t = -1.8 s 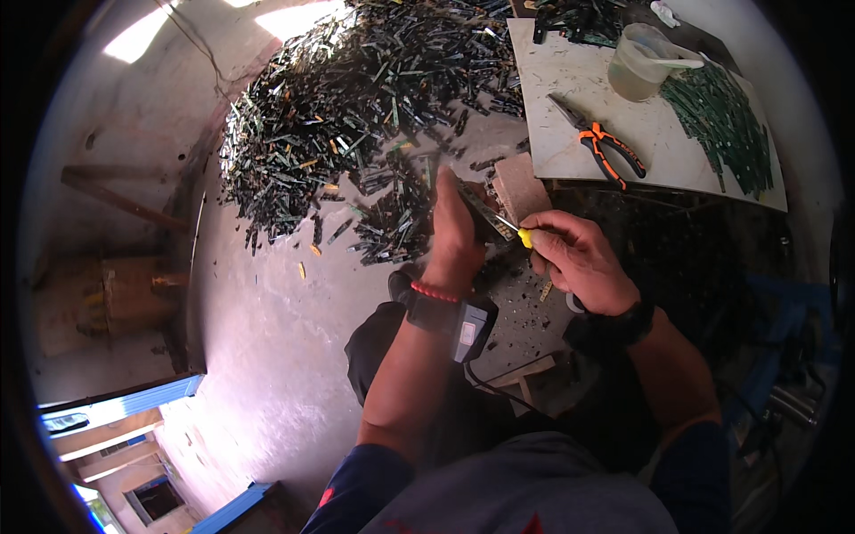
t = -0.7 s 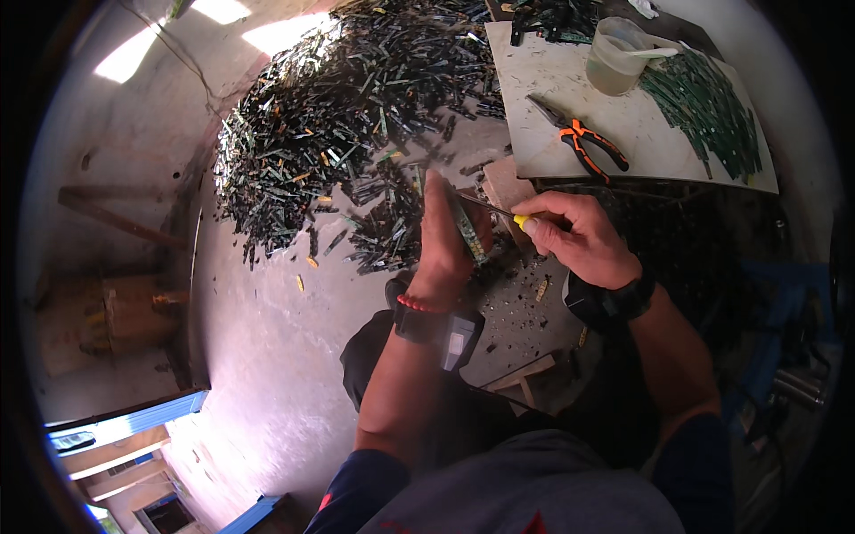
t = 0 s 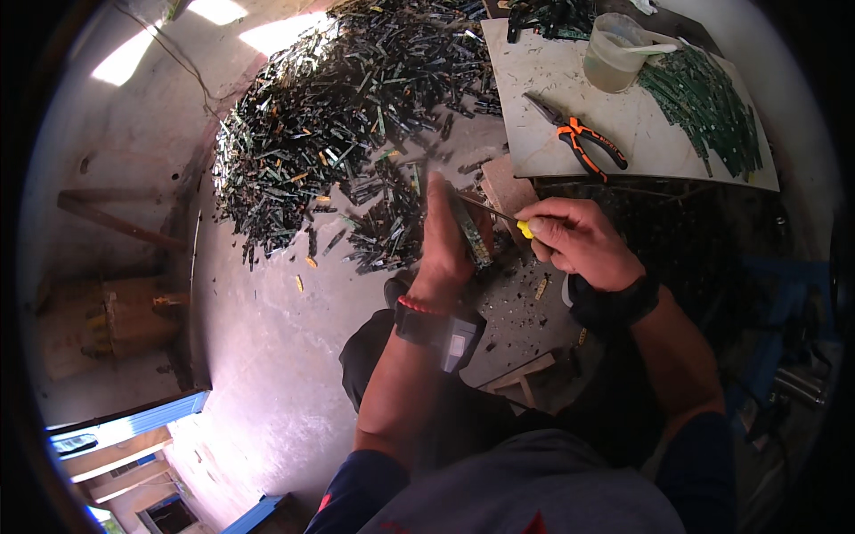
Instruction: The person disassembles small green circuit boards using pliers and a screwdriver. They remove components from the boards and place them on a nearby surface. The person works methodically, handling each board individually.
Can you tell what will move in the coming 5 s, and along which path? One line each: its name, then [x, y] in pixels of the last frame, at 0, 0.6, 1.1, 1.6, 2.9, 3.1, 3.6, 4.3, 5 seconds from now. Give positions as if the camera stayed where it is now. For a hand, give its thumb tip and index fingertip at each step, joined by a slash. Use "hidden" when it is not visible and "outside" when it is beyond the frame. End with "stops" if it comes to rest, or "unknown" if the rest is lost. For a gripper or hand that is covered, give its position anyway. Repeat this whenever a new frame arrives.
yellow and black screwdriver: [524, 227] [515, 226] [503, 216] [515, 237] [500, 221] [503, 227] [501, 215] stops
narrow green circuit board: [469, 230] [471, 230] [465, 231] [479, 215] [465, 205] [468, 191] [467, 204] [479, 203] [486, 197]
left hand: [430, 173]/[467, 220] [431, 173]/[468, 218] [431, 174]/[467, 221] [431, 171]/[466, 214] [441, 171]/[473, 213] [442, 174]/[468, 219] [444, 177]/[476, 220] [448, 179]/[497, 197] [457, 175]/[504, 193]
right hand: [533, 230]/[521, 226] [530, 229]/[521, 219] [527, 230]/[521, 210] [529, 224]/[516, 230] [515, 227]/[513, 206] [527, 209]/[516, 214] [526, 214]/[521, 194] [524, 223]/[522, 199] [516, 222]/[509, 207]

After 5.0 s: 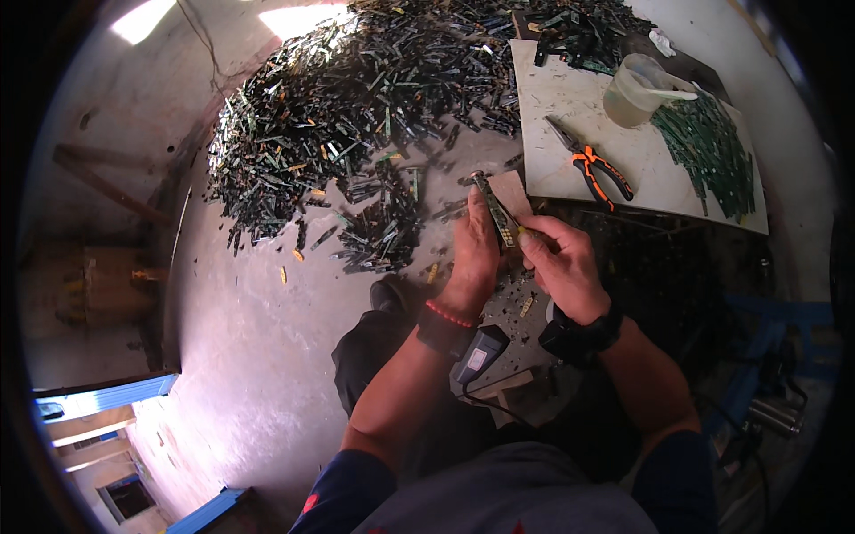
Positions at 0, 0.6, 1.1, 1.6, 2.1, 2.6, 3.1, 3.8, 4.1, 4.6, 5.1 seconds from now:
yellow and black screwdriver: [522, 232] [514, 246] [514, 246] [514, 222] [518, 233] [638, 158] [623, 158] stops
narrow green circuit board: [496, 211] [486, 220] [491, 214] [490, 211] [486, 215] hidden hidden hidden [482, 238] [517, 163] [497, 222]
left hand: [472, 186]/[513, 209] [456, 197]/[503, 223] [468, 191]/[511, 209] [468, 189]/[511, 207] [469, 196]/[501, 210] [464, 207]/[492, 220] [486, 210]/[510, 229] [487, 223]/[503, 253] [487, 220]/[497, 263] [496, 211]/[513, 264] [496, 225]/[509, 268]
right hand: [523, 238]/[517, 223] [523, 240]/[509, 239] [519, 241]/[508, 237] [526, 243]/[522, 229] [515, 242]/[517, 227] [632, 167]/[638, 152] [589, 179]/[593, 148] [512, 232]/[501, 208] [508, 219]/[496, 203] [514, 189]/[521, 202] [512, 215]/[507, 208]

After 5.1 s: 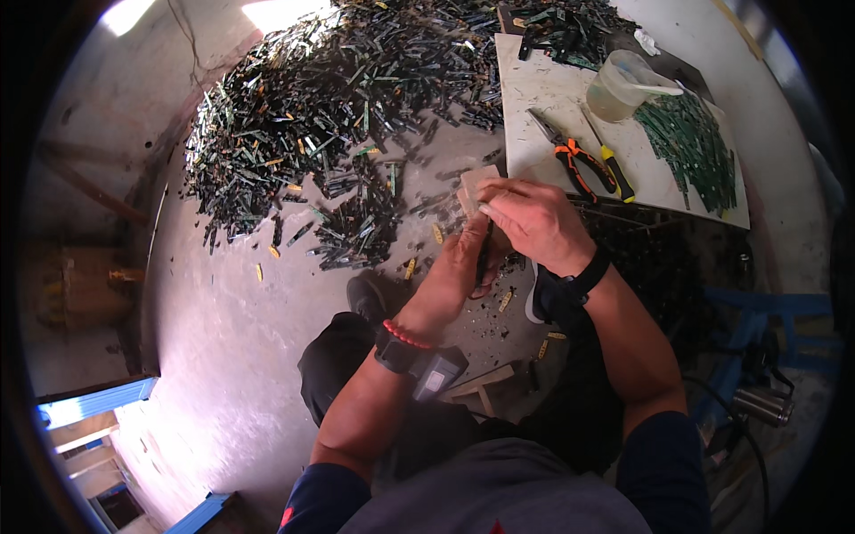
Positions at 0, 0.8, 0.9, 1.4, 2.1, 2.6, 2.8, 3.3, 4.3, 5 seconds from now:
orange and black needle-nose pliers: [568, 150] [568, 150] [568, 150] [568, 150] [568, 150] [568, 150] [568, 150] [568, 150] [581, 167] [530, 215]
narrow green circuit board: [478, 214] [520, 149] [505, 161] [643, 147] [551, 244] [532, 240] [533, 240] [524, 205] [495, 191] [471, 192]
black plastic strip casing: [482, 255] [496, 246] [500, 248] hidden hidden hidden hidden hidden hidden hidden
left hand: [478, 217]/[491, 261] [494, 217]/[497, 276] [492, 217]/[501, 271] [498, 203]/[504, 257] [476, 204]/[480, 259] [507, 218]/[499, 267] [518, 222]/[516, 274] [508, 211]/[507, 258] [484, 200]/[489, 246] [461, 200]/[467, 248]
right hand: [494, 207]/[489, 199] [515, 176]/[502, 184] [504, 198]/[505, 204] [633, 198]/[634, 204] [581, 250]/[581, 246] [548, 225]/[550, 232] [546, 226]/[543, 223] [592, 156]/[601, 149] [604, 175]/[557, 172] [546, 248]/[541, 212]

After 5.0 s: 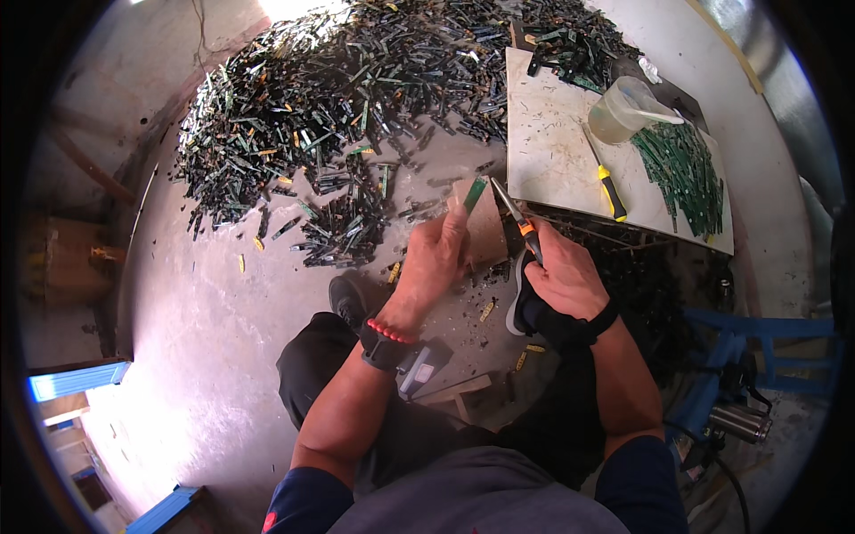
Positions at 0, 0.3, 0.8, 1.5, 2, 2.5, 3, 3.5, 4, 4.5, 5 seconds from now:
orange and black needle-nose pliers: [525, 227] [527, 224] [528, 221] [533, 221] [528, 227] [510, 242] [538, 271] [527, 281] [522, 263] [521, 264] [525, 249]
narrow green circuit board: [472, 199] [473, 199] [472, 199] [475, 201] [473, 200] [478, 206] [481, 238] [432, 230] [468, 239] [472, 244] [467, 227]
left hand: [462, 206]/[463, 254] [462, 208]/[463, 253] [461, 209]/[462, 254] [463, 211]/[464, 254] [463, 209]/[464, 253] [488, 223]/[478, 249] [484, 257]/[462, 259] [441, 265]/[435, 263] [475, 258]/[478, 302] [483, 264]/[482, 304] [471, 246]/[462, 280]
right hand: [538, 261]/[535, 225] [538, 256]/[541, 217] [540, 252]/[545, 215] [545, 250]/[549, 216] [533, 255]/[543, 230] [513, 273]/[508, 266] [548, 296]/[535, 293] [542, 303]/[539, 296] [533, 290]/[515, 280] [537, 290]/[515, 281] [534, 273]/[528, 261]

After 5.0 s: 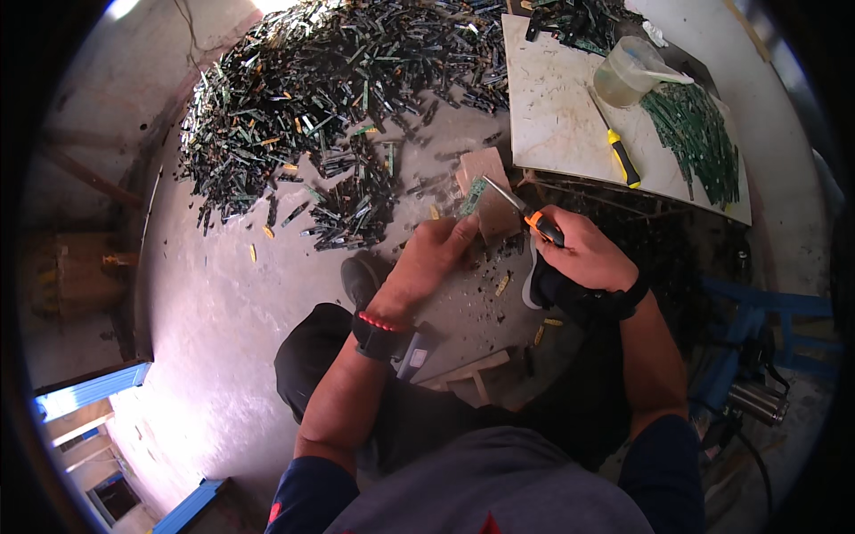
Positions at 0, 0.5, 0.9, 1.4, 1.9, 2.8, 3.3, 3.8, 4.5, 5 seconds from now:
orange and black needle-nose pliers: [534, 219] [554, 235] [529, 233] [534, 209] [533, 215] [534, 224] [534, 243] [568, 288] [538, 298] [527, 342]
narrow green circuit board: [472, 199] [482, 192] [467, 186] [469, 177] [471, 190] [473, 188] [465, 213] [491, 270] [516, 246] [487, 226]
left hand: [476, 218]/[470, 254] [458, 203]/[459, 248] [448, 199]/[457, 245] [449, 186]/[458, 229] [466, 204]/[455, 241] [464, 205]/[459, 246] [468, 231]/[447, 252] [482, 278]/[459, 268] [511, 272]/[495, 277] [496, 252]/[479, 253]
right hand: [544, 244]/[538, 232] [573, 268]/[548, 267] [538, 269]/[523, 250] [535, 226]/[533, 197] [543, 240]/[533, 207] [542, 252]/[534, 253] [548, 270]/[534, 271] [582, 306]/[582, 287] [530, 323]/[525, 312] [522, 370]/[514, 354]

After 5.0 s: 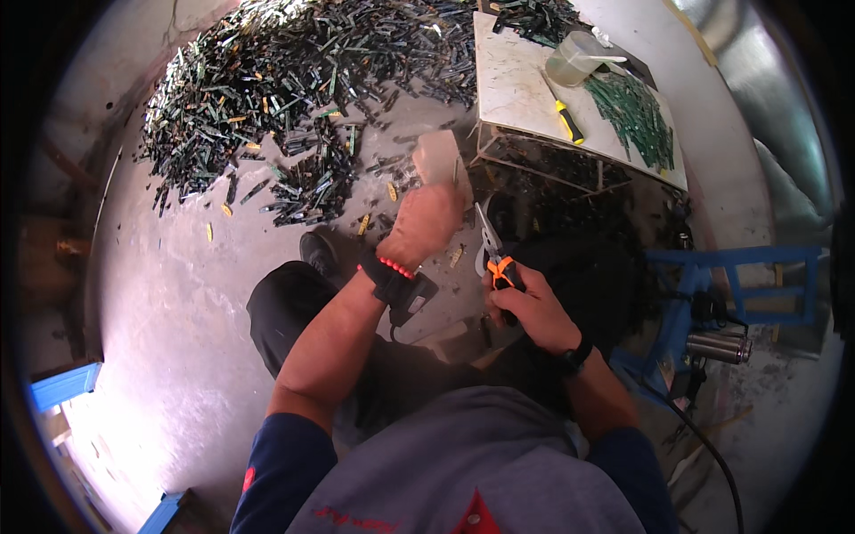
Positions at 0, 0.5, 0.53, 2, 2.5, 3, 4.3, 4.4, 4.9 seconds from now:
orange and black needle-nose pliers: [500, 268] [516, 226] [516, 226] [521, 218] [500, 246] [495, 261] [541, 200] stops
narrow green circuit board: [456, 175] [477, 193] [477, 193] [478, 201] [473, 202] [475, 188] [488, 210] stops
left hand: [464, 196]/[447, 201] [491, 218]/[474, 233] [492, 218]/[475, 232] [482, 223]/[468, 230] [470, 218]/[453, 221] [479, 216]/[475, 218] [503, 212]/[494, 241] stops
right hand: [499, 294]/[488, 283] [520, 250]/[522, 230] [520, 250]/[522, 229] [531, 239]/[534, 217] [495, 270]/[488, 268] [492, 286]/[482, 279] [552, 222]/[550, 181] stops

